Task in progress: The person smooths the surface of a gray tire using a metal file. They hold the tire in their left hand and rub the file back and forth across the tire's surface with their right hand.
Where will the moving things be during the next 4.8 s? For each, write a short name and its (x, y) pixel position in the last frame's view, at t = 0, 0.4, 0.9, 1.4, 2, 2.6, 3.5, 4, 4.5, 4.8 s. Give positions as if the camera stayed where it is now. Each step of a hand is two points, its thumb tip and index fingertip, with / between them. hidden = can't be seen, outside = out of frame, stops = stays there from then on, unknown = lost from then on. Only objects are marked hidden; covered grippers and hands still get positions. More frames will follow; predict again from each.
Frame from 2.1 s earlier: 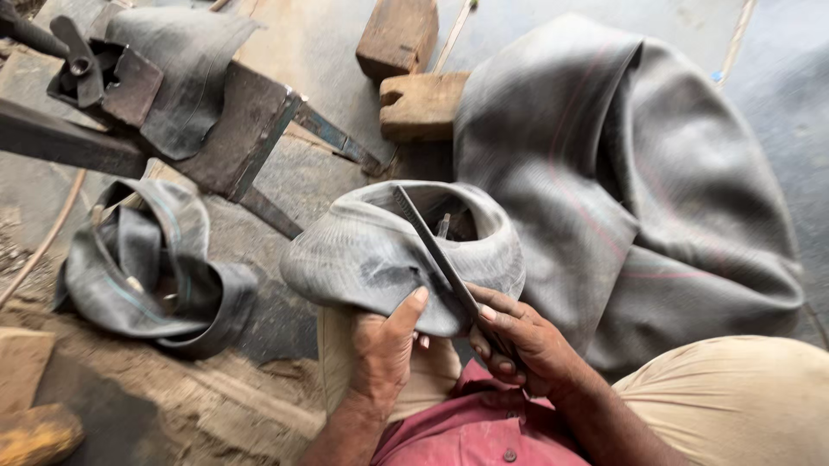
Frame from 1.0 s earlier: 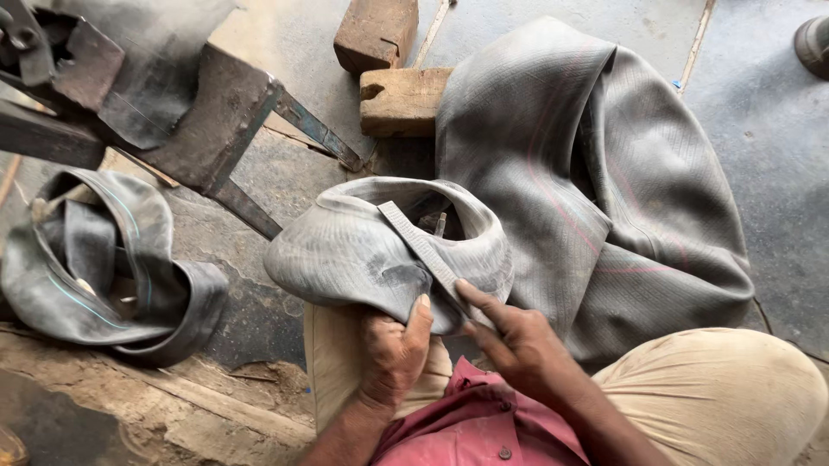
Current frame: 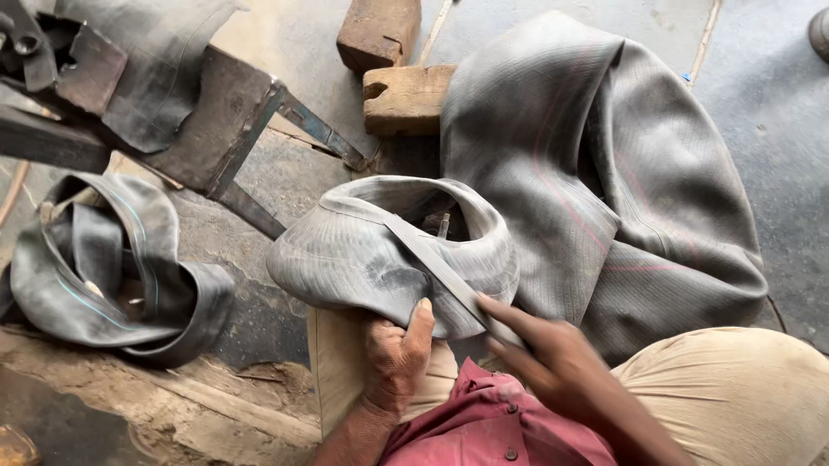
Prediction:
flat metal file: (453, 283) (436, 275) (451, 281) (466, 290) (494, 319) (448, 292) (447, 299) (443, 279) (446, 274) (471, 315)
left hand: (428, 303)/(431, 311) (426, 307)/(430, 311) (424, 309)/(431, 313) (424, 306)/(431, 307) (434, 305)/(437, 310) (431, 303)/(437, 304) (433, 304)/(432, 322) (433, 301)/(439, 314) (426, 307)/(430, 290) (419, 301)/(421, 304)
right hand: (498, 348)/(483, 294) (488, 344)/(472, 294) (499, 349)/(488, 299) (508, 358)/(500, 305) (515, 382)/(499, 320) (489, 361)/(477, 308) (497, 370)/(483, 314) (493, 350)/(481, 302) (490, 350)/(483, 295) (531, 395)/(506, 338)

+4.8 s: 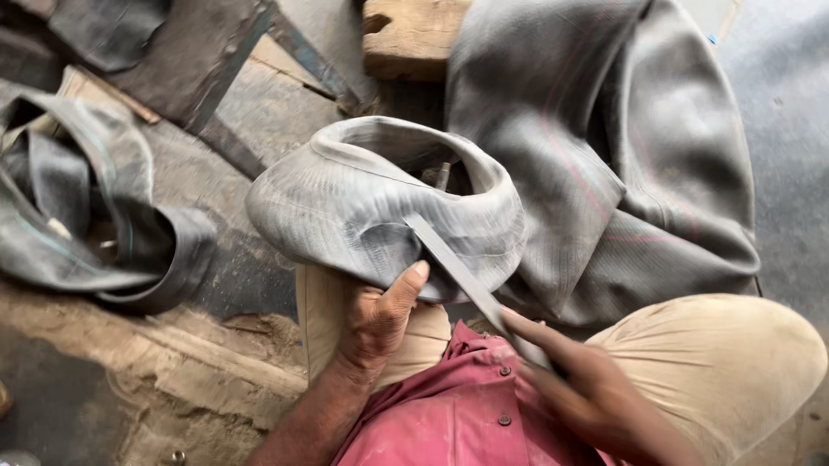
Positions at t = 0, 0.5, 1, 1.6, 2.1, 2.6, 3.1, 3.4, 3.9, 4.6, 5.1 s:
flat metal file: (471, 287) (463, 281) (436, 263) (432, 237) (430, 248) (455, 287) (454, 284) (461, 255) (456, 274) (480, 261) (463, 310)
left hand: (418, 270)/(420, 273) (425, 267)/(432, 262) (427, 270)/(424, 294) (415, 271)/(421, 276) (414, 262)/(414, 280) (401, 265)/(405, 283) (403, 267)/(403, 294) (406, 267)/(404, 294) (412, 270)/(399, 275) (396, 276)/(388, 282) (419, 283)/(408, 277)
right hand: (529, 371)/(506, 312) (505, 357)/(489, 295) (487, 340)/(472, 282) (480, 306)/(468, 254) (473, 308)/(459, 261) (501, 361)/(477, 303) (499, 354)/(482, 295) (507, 333)/(497, 276) (507, 349)/(489, 289) (534, 341)/(519, 292) (507, 387)/(483, 323)

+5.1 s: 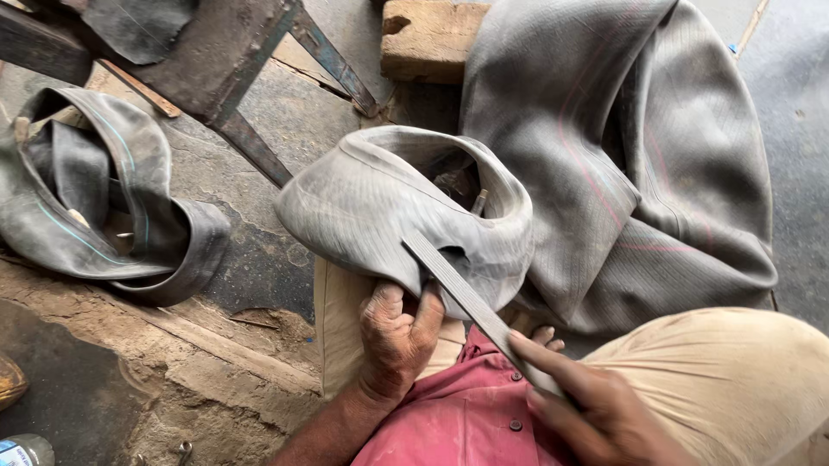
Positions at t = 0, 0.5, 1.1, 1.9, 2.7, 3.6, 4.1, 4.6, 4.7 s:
flat metal file: (479, 311) (467, 296) (437, 243) (453, 266) (480, 299) (482, 303) (480, 294) (480, 292) (433, 247)
left hand: (434, 282)/(423, 275) (428, 279)/(419, 276) (425, 279)/(419, 275) (430, 280)/(418, 295) (430, 279)/(417, 293) (424, 275)/(415, 275) (425, 276)/(414, 288) (427, 274)/(418, 276) (426, 276)/(418, 278)
right hand: (521, 391)/(499, 324) (520, 377)/(497, 316) (486, 322)/(474, 263) (505, 346)/(491, 288) (526, 374)/(504, 311) (528, 373)/(503, 309) (526, 369)/(507, 305) (532, 372)/(512, 309) (491, 332)/(479, 276)

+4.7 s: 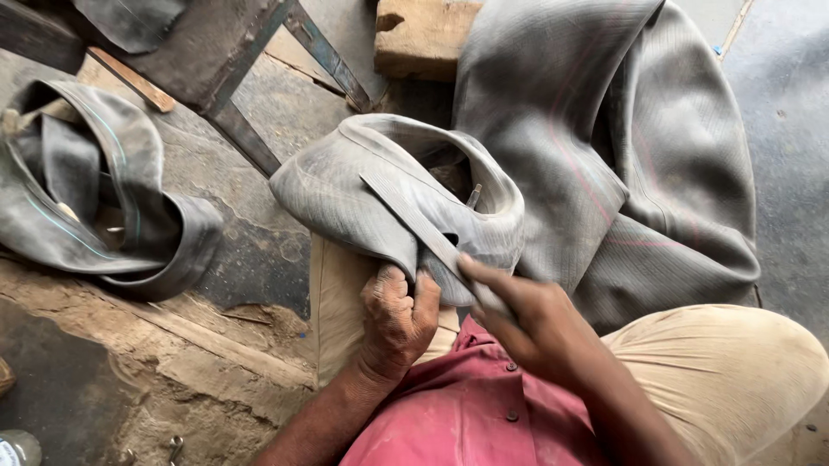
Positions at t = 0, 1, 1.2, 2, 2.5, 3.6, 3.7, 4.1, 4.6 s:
flat metal file: (434, 241) (441, 236) (484, 278) (441, 247) (449, 249) (491, 294) (468, 285) (490, 290) (496, 300)
right hand: (491, 324)/(479, 269) (494, 313)/(479, 260) (526, 348)/(501, 286) (492, 322)/(482, 270) (500, 321)/(489, 267) (532, 367)/(508, 305) (519, 360)/(501, 300) (538, 369)/(512, 304) (545, 372)/(520, 313)

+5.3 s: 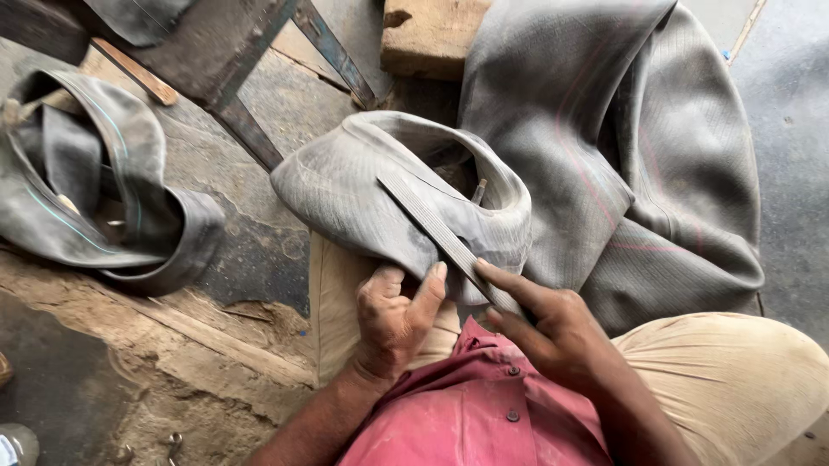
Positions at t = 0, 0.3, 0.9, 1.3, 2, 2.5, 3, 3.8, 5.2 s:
flat metal file: (449, 245) (491, 298) (443, 253) (465, 286) (448, 242) (450, 241) (461, 247) (437, 250) (451, 258)
left hand: (440, 272)/(435, 268) (443, 273)/(434, 270) (434, 274)/(427, 266) (436, 273)/(422, 274) (435, 273)/(421, 262) (433, 273)/(417, 259) (433, 271)/(416, 263) (430, 273)/(422, 267) (427, 274)/(422, 280)
right hand: (502, 324)/(492, 269) (535, 376)/(517, 315) (492, 327)/(482, 277) (518, 363)/(498, 300) (496, 316)/(485, 258) (499, 315)/(489, 258) (512, 323)/(500, 263) (492, 329)/(481, 276) (503, 331)/(488, 284)

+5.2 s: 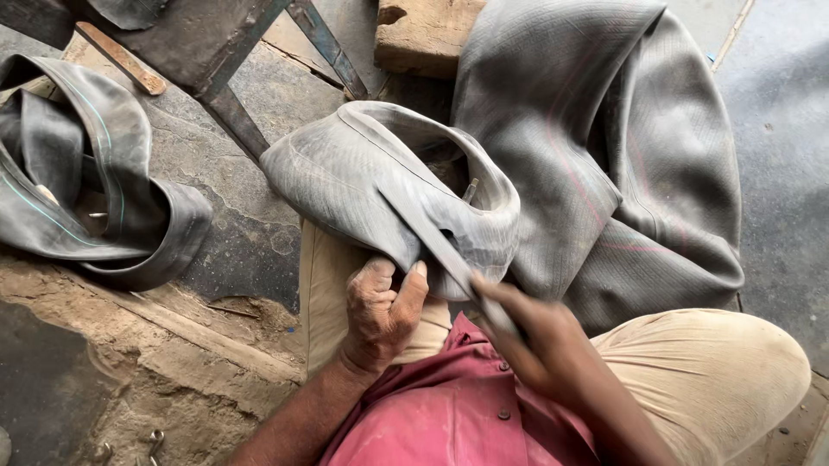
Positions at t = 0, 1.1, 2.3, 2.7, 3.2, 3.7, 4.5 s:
flat metal file: (446, 255) (445, 237) (453, 246) (460, 234) (455, 259) (445, 246) (480, 293)
left hand: (422, 270)/(416, 276) (415, 265)/(407, 264) (435, 270)/(421, 266) (430, 267)/(430, 264) (440, 270)/(436, 262) (435, 266)/(433, 254) (434, 266)/(434, 256)
right hand: (497, 328)/(482, 282) (494, 310)/(482, 253) (486, 301)/(473, 254) (497, 298)/(472, 258) (490, 338)/(486, 279) (483, 326)/(477, 269) (519, 374)/(503, 303)

